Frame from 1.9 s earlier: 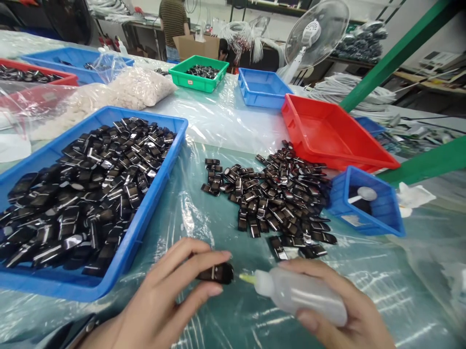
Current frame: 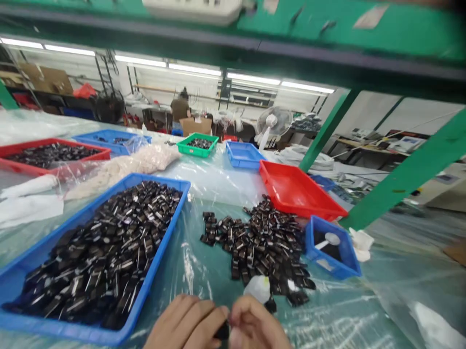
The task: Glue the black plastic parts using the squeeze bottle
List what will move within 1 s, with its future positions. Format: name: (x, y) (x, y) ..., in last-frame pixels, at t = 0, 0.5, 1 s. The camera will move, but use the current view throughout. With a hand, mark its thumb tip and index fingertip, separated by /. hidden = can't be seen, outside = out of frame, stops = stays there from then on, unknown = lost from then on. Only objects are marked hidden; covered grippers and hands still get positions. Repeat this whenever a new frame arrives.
translucent squeeze bottle with yellow nozzle: (257, 289) (257, 293) (272, 295)
left hand: (207, 323)/(221, 300) (203, 249)/(211, 237) (225, 267)/(229, 270)
right hand: (234, 333)/(235, 329) (250, 299)/(249, 273) (261, 298)/(258, 276)

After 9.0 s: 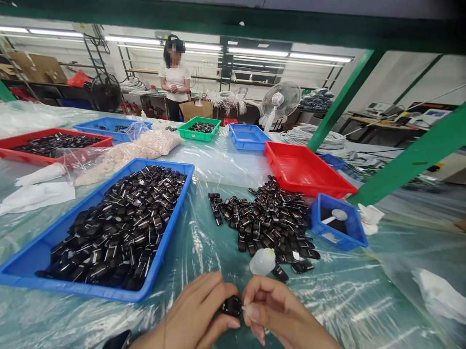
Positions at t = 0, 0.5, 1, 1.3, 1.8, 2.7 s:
translucent squeeze bottle with yellow nozzle: (262, 262) (262, 262) (262, 262) (262, 262) (261, 272) (263, 277)
glossy black plastic part: (230, 306) (233, 312) (233, 319) (198, 259) hidden hidden
left hand: (237, 320)/(238, 306) (241, 332)/(241, 305) (249, 340)/(241, 311) (200, 266)/(196, 243) (228, 208)/(227, 197) (235, 244)/(238, 218)
right hand: (244, 307)/(247, 310) (244, 315)/(248, 314) (238, 314)/(245, 308) (267, 293)/(272, 281) (258, 281)/(253, 262) (260, 282)/(253, 262)

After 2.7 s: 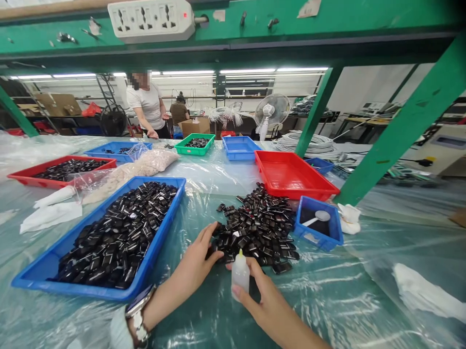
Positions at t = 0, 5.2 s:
left hand: (219, 248)/(220, 224) (206, 287)/(218, 275)

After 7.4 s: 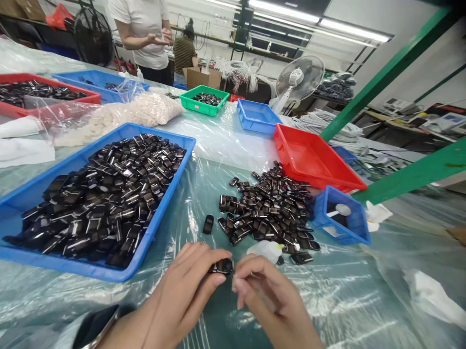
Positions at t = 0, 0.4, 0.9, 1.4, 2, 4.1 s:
glossy black plastic part: (221, 267) (227, 283) (227, 287) (230, 305) hidden hidden
glossy black plastic part: (208, 225) (208, 225) (208, 225) (208, 225) (208, 225) (219, 265)
left hand: (219, 274)/(232, 260) (227, 290)/(239, 270) (231, 300)/(238, 275) (236, 318)/(242, 286) (173, 220)/(182, 188) (218, 267)/(234, 267)
right hand: (237, 277)/(234, 285) (244, 279)/(244, 283) (243, 285)/(242, 290) (247, 304)/(240, 294) (282, 261)/(299, 237) unknown

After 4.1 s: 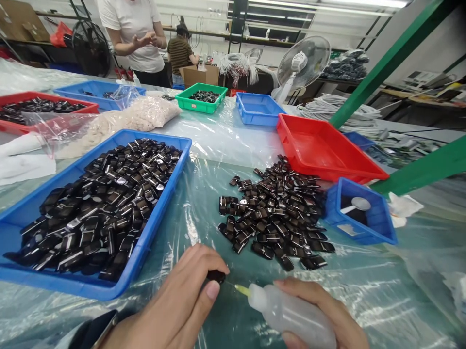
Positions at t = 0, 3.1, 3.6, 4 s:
glossy black plastic part: (216, 277) (224, 301) (225, 301) (218, 289)
left hand: (213, 280)/(230, 280) (224, 312)/(238, 287) (230, 312)/(241, 291) (218, 297)/(232, 281)

